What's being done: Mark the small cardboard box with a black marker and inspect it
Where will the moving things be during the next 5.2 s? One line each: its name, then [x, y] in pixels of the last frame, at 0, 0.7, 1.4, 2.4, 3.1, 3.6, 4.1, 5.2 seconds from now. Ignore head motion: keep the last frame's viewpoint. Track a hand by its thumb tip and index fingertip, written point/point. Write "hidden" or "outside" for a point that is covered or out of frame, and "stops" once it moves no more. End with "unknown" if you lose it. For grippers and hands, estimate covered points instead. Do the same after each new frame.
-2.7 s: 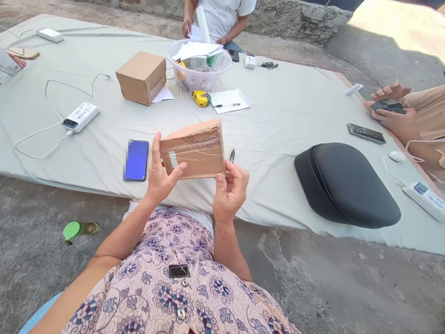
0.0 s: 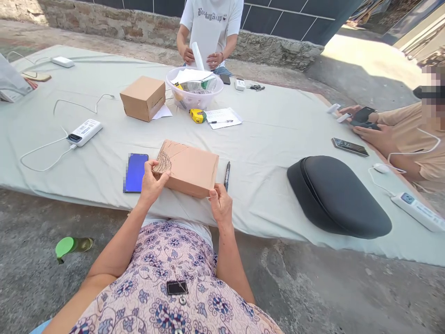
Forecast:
left hand: [168, 172]/[159, 164] [197, 189]/[187, 168] [198, 194]/[197, 180] [163, 177]/[167, 167] [153, 170]/[157, 169] [156, 169]/[164, 171] [166, 179]/[161, 158] [175, 189]/[161, 160]
right hand: [211, 188]/[208, 189] [208, 186]/[207, 188] [203, 185]/[214, 176] [221, 188]/[217, 181] [180, 197]/[195, 175] [206, 187]/[229, 173] [211, 185]/[224, 174] [212, 191]/[220, 175]

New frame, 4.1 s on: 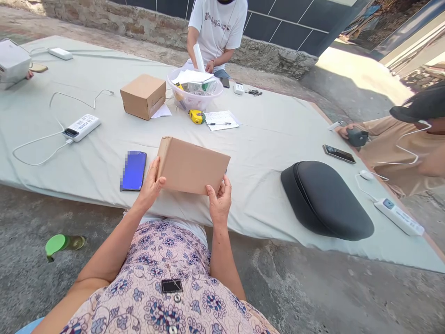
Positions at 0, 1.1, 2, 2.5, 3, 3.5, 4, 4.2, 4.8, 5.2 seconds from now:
left hand: [165, 177]/[160, 156] [172, 188]/[159, 158] [184, 181]/[162, 156] [185, 175]/[161, 155] [176, 170]/[155, 151] [176, 168]/[154, 150] [175, 170]/[156, 153] [170, 171]/[164, 162] [175, 165]/[169, 149] [179, 164]/[179, 156]
right hand: [208, 185]/[221, 174] [209, 191]/[217, 175] [204, 185]/[228, 175] [201, 178]/[223, 172] [216, 182]/[214, 173] [206, 188]/[205, 186] [219, 190]/[218, 187] [239, 188]/[238, 184] [213, 172]/[206, 172] [215, 173]/[218, 166]

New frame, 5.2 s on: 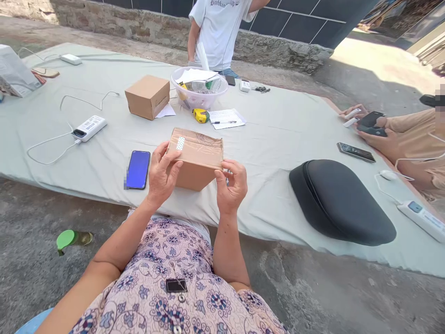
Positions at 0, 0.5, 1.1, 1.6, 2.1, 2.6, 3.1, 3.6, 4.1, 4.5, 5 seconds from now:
small taped cardboard box with black scribbles: [195, 159] [198, 157] [199, 155] [202, 160] [198, 155] [181, 147] [187, 151] [192, 156] [196, 167] [198, 167] [196, 164]
left hand: [180, 162]/[180, 154] [178, 161]/[181, 145] [198, 182]/[197, 163] [191, 180]/[195, 163] [179, 171]/[181, 152] [164, 161]/[158, 144] [164, 162]/[156, 151] [166, 163]/[160, 160] [182, 173]/[162, 158] [195, 178]/[171, 161] [180, 170]/[164, 159]
right hand: [217, 171]/[220, 164] [202, 180]/[201, 176] [209, 175]/[217, 165] [226, 172]/[223, 173] [213, 178]/[212, 176] [206, 182]/[207, 179] [217, 181]/[216, 179] [214, 182]/[216, 179] [215, 182]/[226, 178] [205, 177]/[225, 179] [218, 178]/[225, 176]

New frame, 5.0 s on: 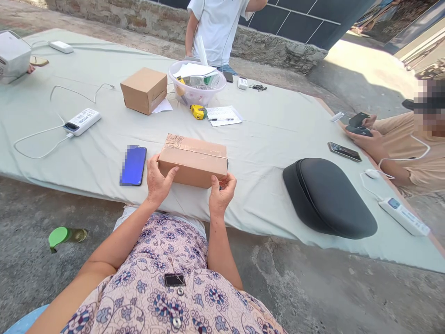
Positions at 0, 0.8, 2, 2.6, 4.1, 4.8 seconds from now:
left hand: [177, 166]/[161, 155] [169, 174]/[162, 164] [185, 176]/[165, 153] [184, 172]/[168, 154] [174, 170]/[160, 151] [188, 179]/[161, 148]
right hand: [215, 175]/[222, 173] [205, 182]/[209, 181] [202, 179]/[218, 175] [211, 176]/[217, 172] [221, 179]/[228, 174] [207, 178]/[231, 166]

